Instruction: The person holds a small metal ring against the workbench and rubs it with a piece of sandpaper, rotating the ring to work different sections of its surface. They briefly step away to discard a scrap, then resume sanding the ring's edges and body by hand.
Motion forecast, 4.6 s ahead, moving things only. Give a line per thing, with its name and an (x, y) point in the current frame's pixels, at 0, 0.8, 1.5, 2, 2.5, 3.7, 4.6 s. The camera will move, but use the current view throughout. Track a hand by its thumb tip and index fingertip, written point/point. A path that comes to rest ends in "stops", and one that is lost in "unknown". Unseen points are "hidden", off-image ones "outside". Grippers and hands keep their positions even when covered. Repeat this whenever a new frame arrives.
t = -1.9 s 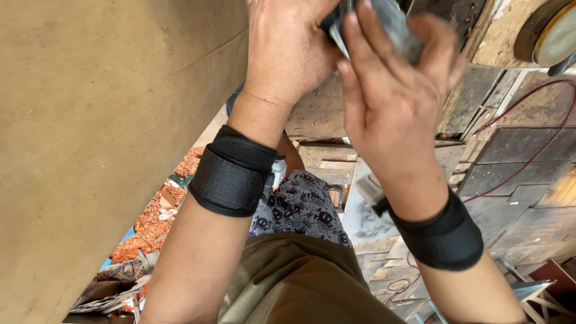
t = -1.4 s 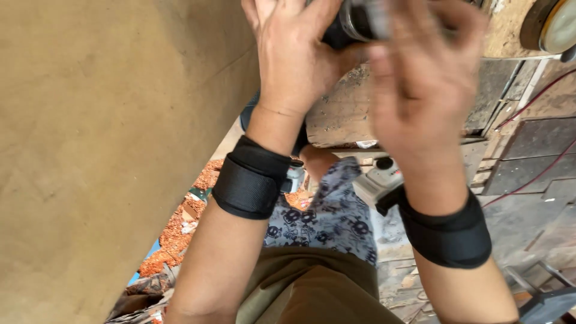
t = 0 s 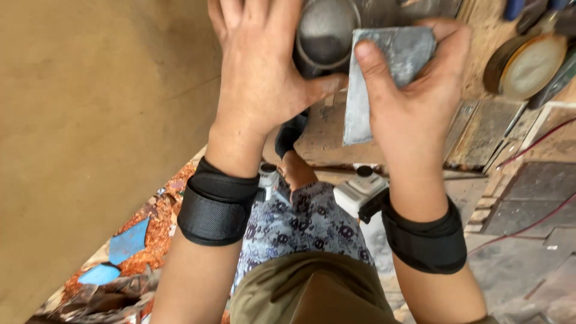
small metal ring: (328, 32) (330, 38) (330, 35) (325, 37) (327, 37) (323, 29) (322, 8)
folded gray sandpaper: (383, 76) (371, 56) (369, 61) (367, 50) (363, 71) (394, 96) (403, 76)
left hand: (333, 82)/outside (327, 67)/outside (328, 68)/outside (325, 68)/outside (323, 68)/outside (325, 65)/outside (390, 113)/(396, 55)
right hand: (361, 51)/(414, 43) (354, 27)/(394, 41) (352, 28)/(389, 31) (349, 18)/(387, 24) (344, 23)/(389, 23) (428, 75)/(395, 48) (418, 89)/(407, 39)

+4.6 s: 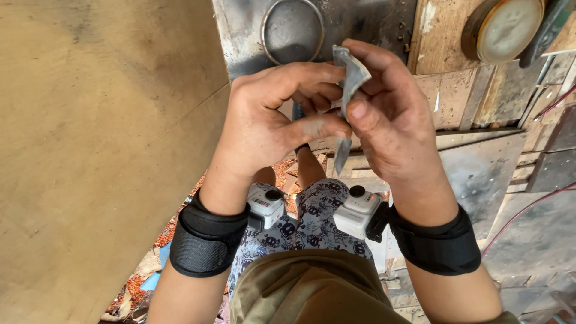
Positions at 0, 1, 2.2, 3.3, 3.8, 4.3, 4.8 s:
small metal ring: (292, 31) (292, 31) (292, 31) (292, 31) (292, 31) (270, 37) (268, 36)
folded gray sandpaper: (348, 95) (351, 93) (374, 141) (357, 169) (316, 83) (297, 53) (274, 60)
left hand: (346, 129)/(338, 78) (332, 99)/(329, 73) (306, 138)/(334, 116) (334, 150)/(335, 134) (260, 109)/(212, 22) (254, 75)/(219, 13) (244, 72)/(214, 8)
right hand: (356, 112)/(353, 54) (386, 92)/(376, 66) (408, 135)/(407, 129) (350, 168)/(335, 123) (297, 116)/(300, 74) (277, 83)/(266, 48) (258, 84)/(246, 49)

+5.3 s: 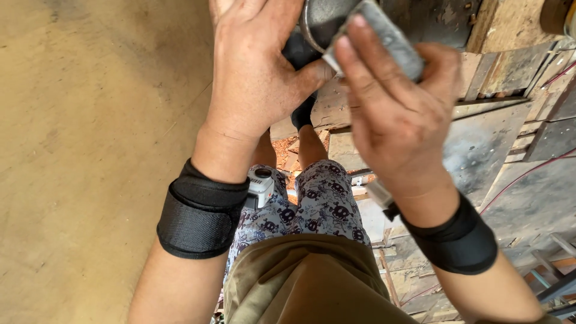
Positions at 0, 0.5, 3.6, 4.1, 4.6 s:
folded gray sandpaper: (375, 45) (376, 52) (376, 55) (388, 45) (379, 44)
right hand: (349, 79)/(345, 43) (342, 84)/(330, 51) (364, 88)/(339, 64) (364, 73)/(341, 38) (364, 72)/(356, 29)

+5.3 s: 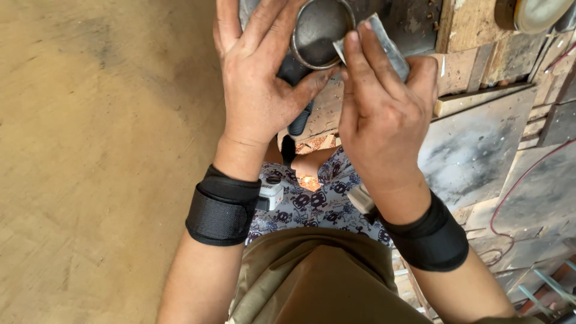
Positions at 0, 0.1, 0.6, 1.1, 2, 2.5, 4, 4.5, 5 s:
small metal ring: (323, 32) (322, 34) (325, 27) (324, 27) (330, 36) (331, 39) hidden hidden (333, 63)
folded gray sandpaper: (373, 50) (377, 31) (377, 29) (380, 21) (440, 58) (399, 28) (402, 61) (409, 62) (417, 63)
left hand: (327, 68)/outside (326, 69)/outside (325, 65)/outside (326, 69)/outside (350, 73)/(298, 0) (342, 82)/outside unknown
right hand: (354, 66)/(356, 29) (351, 45)/(353, 3) (348, 52)/(354, 15) (358, 48)/(353, 5) (472, 37)/(444, 10) (395, 56)/(401, 28) (382, 79)/(370, 64) (371, 44)/(368, 50) (384, 72)/(368, 64)

